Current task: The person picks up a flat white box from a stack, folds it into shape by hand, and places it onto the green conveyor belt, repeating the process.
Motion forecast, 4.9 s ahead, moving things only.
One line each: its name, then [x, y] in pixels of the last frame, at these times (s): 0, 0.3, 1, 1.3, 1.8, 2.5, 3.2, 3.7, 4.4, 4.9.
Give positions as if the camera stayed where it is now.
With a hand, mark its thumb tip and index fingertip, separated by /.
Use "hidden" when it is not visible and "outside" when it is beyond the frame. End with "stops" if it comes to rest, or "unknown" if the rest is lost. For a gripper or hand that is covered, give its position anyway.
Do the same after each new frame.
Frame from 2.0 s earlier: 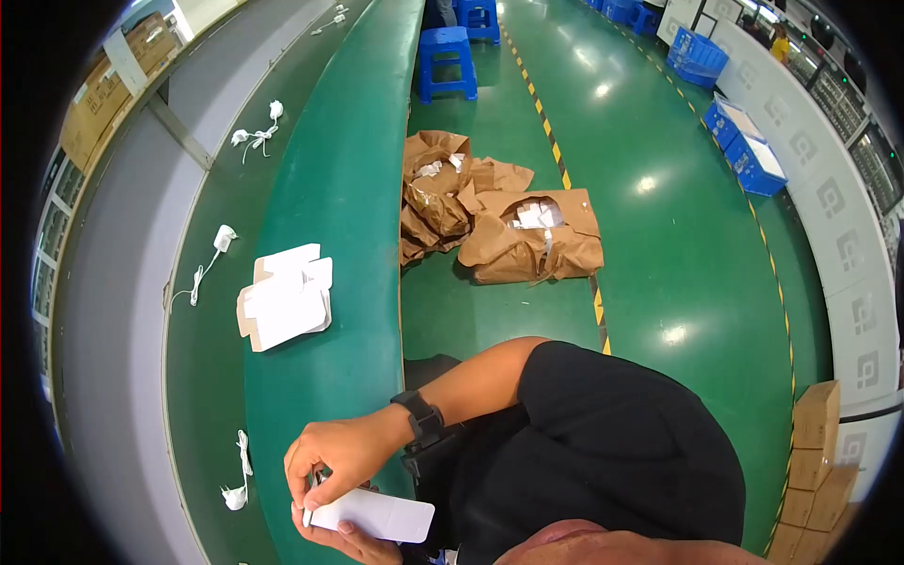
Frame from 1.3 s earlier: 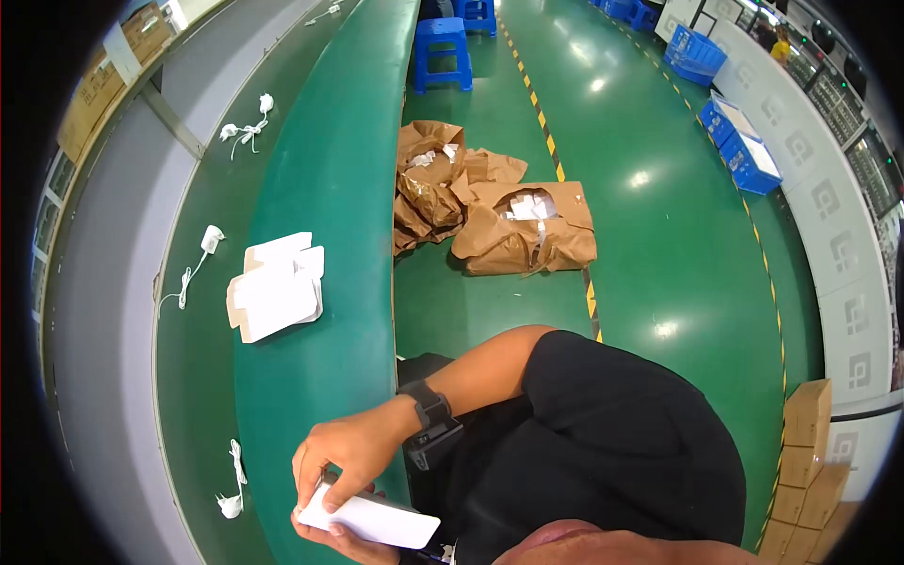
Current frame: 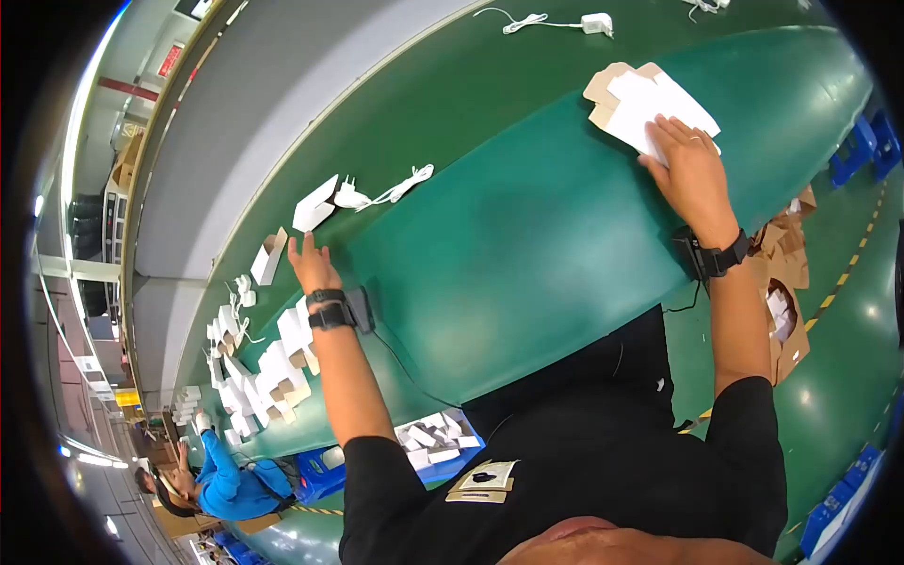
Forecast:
white cardboard box: [643, 110] [552, 126] [526, 294] [523, 279] [542, 297] [571, 292] [593, 280] [596, 265] [404, 150] [447, 131]
white cardboard box: hidden hidden hidden hidden hidden hidden hidden [658, 89] [691, 105] [597, 186]
left hand: [307, 234]/[300, 234] [462, 260]/[446, 207] [503, 333]/[531, 259] [498, 291]/[472, 222] [515, 275]/[486, 228] [565, 297]/[536, 242] [593, 284]/[576, 233] [578, 239]/[551, 205] [389, 149]/[395, 148] [604, 233]/[537, 175]
right hand: [657, 147]/[658, 128] [613, 166]/[605, 146] [564, 290]/[556, 257] [553, 252]/[548, 206] [546, 254]/[532, 228] [574, 245]/[563, 234] [605, 238]/[596, 232] [609, 216]/[586, 207] [673, 133]/[677, 128] [606, 261]/[603, 240]

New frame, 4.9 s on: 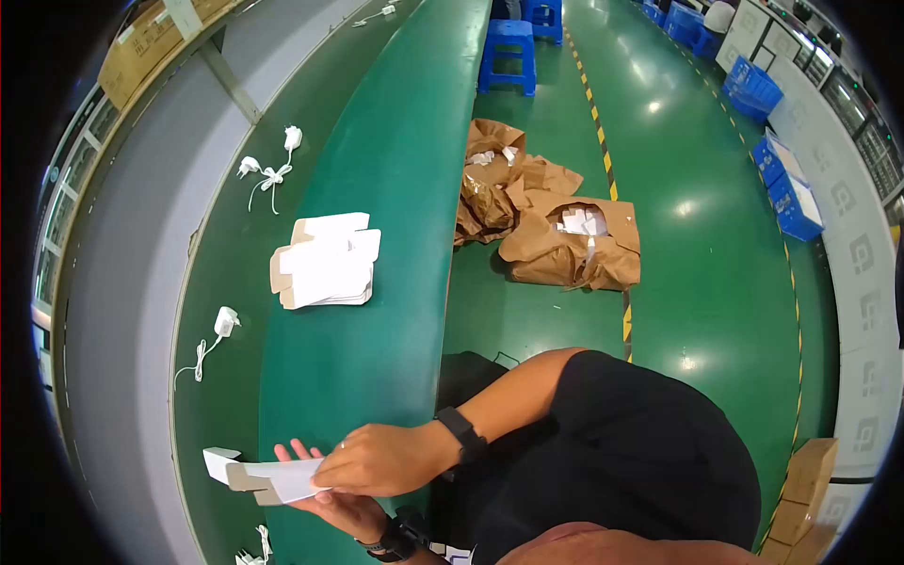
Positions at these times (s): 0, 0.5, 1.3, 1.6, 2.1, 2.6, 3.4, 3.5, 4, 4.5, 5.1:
white cardboard box: [282, 480] [353, 494] [359, 472] [356, 461] [369, 438] [303, 465] [292, 473] [293, 467] [211, 464] [196, 489] [196, 489]
white cardboard box: [325, 268] [325, 268] [325, 268] [325, 268] [325, 268] [325, 268] [325, 268] [325, 268] [325, 268] [312, 269] [363, 446]
left hand: [317, 500]/[273, 467] [376, 533]/[332, 464] [321, 487]/[309, 449] [311, 476]/[292, 439] [321, 463]/[300, 429] [334, 470]/[312, 447] [291, 471]/[289, 451] [289, 467]/[283, 447] [192, 476]/[202, 476] [284, 466]/[282, 442] [335, 505]/[296, 447]
right hand: [347, 496]/[333, 484] [352, 478]/[337, 460] [340, 459]/[342, 462] [320, 439]/[330, 441] [332, 436]/[329, 435] [326, 440]/[322, 440] [312, 453]/[298, 452] [306, 447]/[293, 447] [324, 291]/[309, 277] [293, 281]/[286, 280] [289, 448]/[277, 427]

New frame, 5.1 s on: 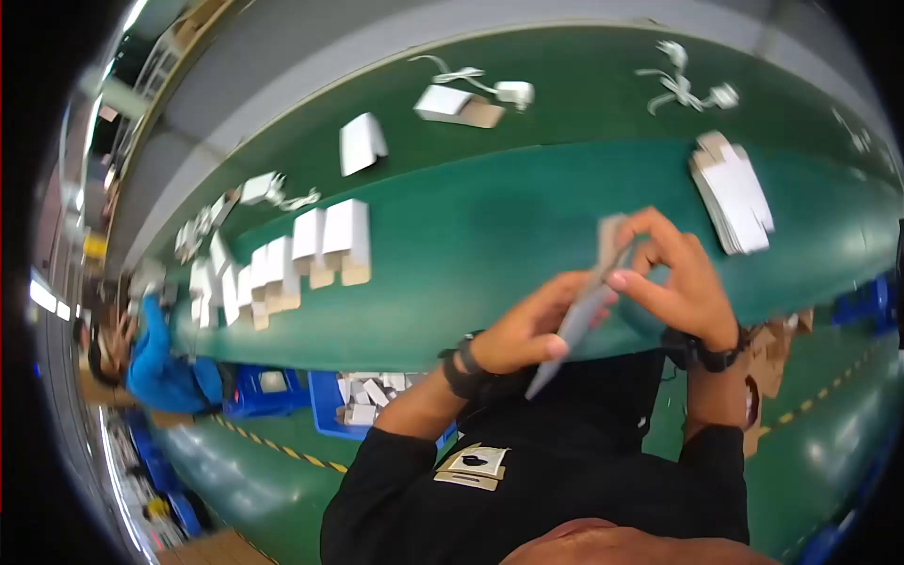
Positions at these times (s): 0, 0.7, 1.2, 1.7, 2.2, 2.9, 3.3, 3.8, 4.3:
white cardboard box: [582, 311] [612, 308] [550, 335] [550, 338] [557, 340] [547, 229] [507, 104] [527, 107] [527, 107]
left hand: [566, 344]/[583, 254] [578, 298]/[570, 237] [555, 306]/[545, 242] [552, 313]/[551, 254] [556, 304]/[566, 263] [549, 185]/[555, 170] [485, 82]/[485, 92] [560, 212]/[583, 208] [615, 233]/[632, 221]
right hand: [623, 274]/[632, 247] [630, 277]/[619, 240] [584, 280]/[572, 267] [590, 290]/[578, 276] [602, 289]/[583, 272] [676, 238]/[695, 198] [736, 235]/[745, 216] [737, 227]/[741, 210] [750, 224]/[752, 211]

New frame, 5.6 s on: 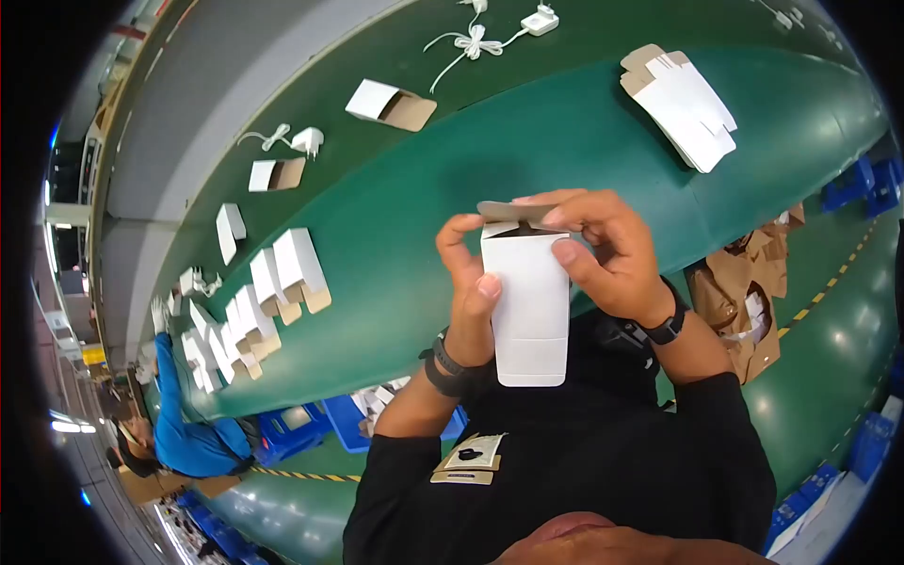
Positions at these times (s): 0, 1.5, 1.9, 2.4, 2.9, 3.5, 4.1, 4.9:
white cardboard box: [527, 297] [581, 263] [620, 232] [627, 224] [609, 232] [428, 78] [394, 107] [394, 107]
white cardboard box: [681, 106] [681, 106] [681, 106] [681, 106] [681, 106] [681, 106] [503, 143] [558, 222]
left hand: [497, 279]/[478, 204] [564, 233]/[555, 185] [604, 199]/[586, 163] [600, 185]/[588, 150] [573, 186]/[571, 161] [395, 60]/[382, 65] [554, 163]/[516, 112] [573, 248]/[489, 163]
right hand: [552, 260]/[535, 230] [603, 222]/[593, 192] [639, 170]/[624, 166] [659, 161]/[631, 151] [638, 165]/[611, 159] [693, 123]/[695, 105] [579, 196]/[567, 180] [594, 218]/[576, 159]

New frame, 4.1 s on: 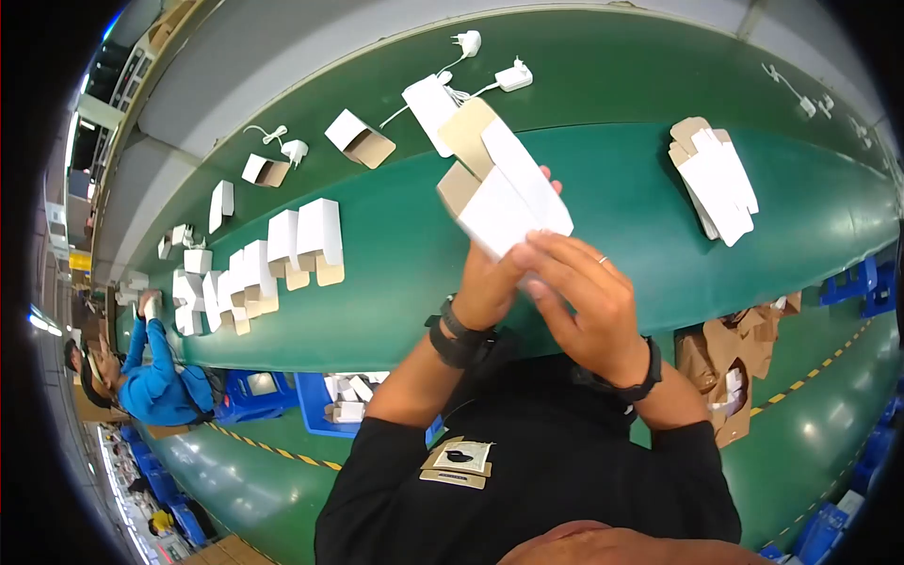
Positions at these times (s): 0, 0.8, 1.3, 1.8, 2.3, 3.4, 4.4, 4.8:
white cardboard box: [503, 191] [516, 301] [507, 338] [527, 332] [527, 334] [241, 264] stops
white cardboard box: [716, 179] [716, 179] [716, 179] [716, 179] [716, 179] [701, 172] [481, 308] [482, 342]
left hand: [532, 240]/[521, 165] [529, 330]/[470, 220] [475, 324]/[470, 258] [526, 338]/[491, 249] [524, 301]/[517, 241] [266, 249]/[249, 238] [470, 317]/[441, 221] [469, 315]/[458, 244]
right hand: [556, 272]/[547, 254] [563, 302]/[563, 235] [527, 328]/[526, 293] [544, 294]/[535, 279] [558, 291]/[542, 270] [719, 209]/[721, 187] [515, 306]/[518, 265] [511, 308]/[500, 283]

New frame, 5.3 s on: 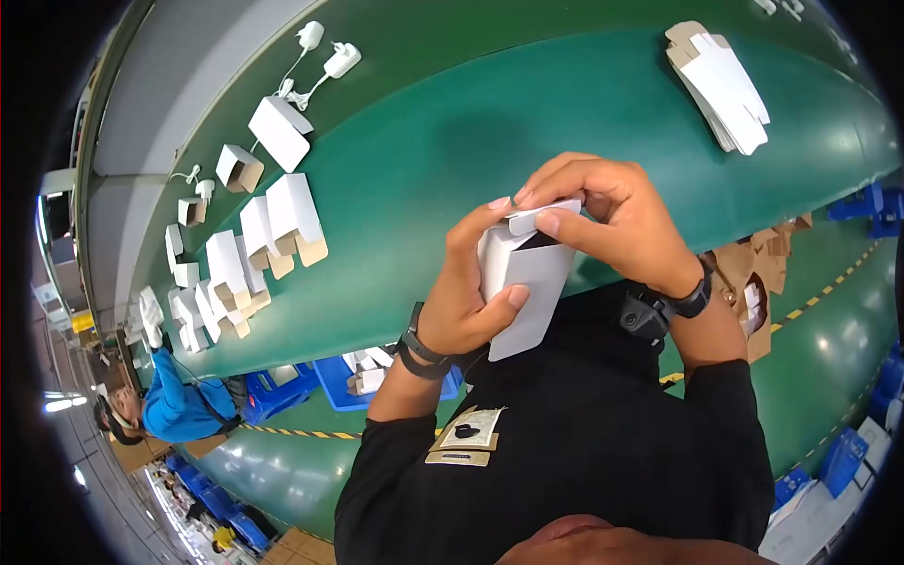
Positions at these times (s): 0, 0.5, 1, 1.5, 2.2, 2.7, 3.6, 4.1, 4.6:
white cardboard box: [527, 280] [498, 292] [377, 306] [227, 242] [252, 237] [252, 237] hidden hidden hidden
white cardboard box: [719, 86] [719, 86] [719, 86] [719, 86] [558, 75] [510, 228] [552, 279] [449, 330] [436, 345]
left hand: [521, 285]/[502, 209] [505, 264]/[498, 203] [382, 299]/[337, 221] [231, 244]/[208, 242] [568, 226]/[510, 113] [480, 303]/[469, 164] [491, 241]/[495, 183] [447, 300]/[402, 234] [477, 335]/[436, 266]
right hand: [547, 229]/[528, 213] [531, 235]/[513, 217] [511, 211]/[498, 153] [720, 117]/[729, 94] [650, 148]/[656, 124] [574, 212]/[570, 157] [582, 256]/[555, 227] [480, 298]/[465, 248] [471, 312]/[457, 290]

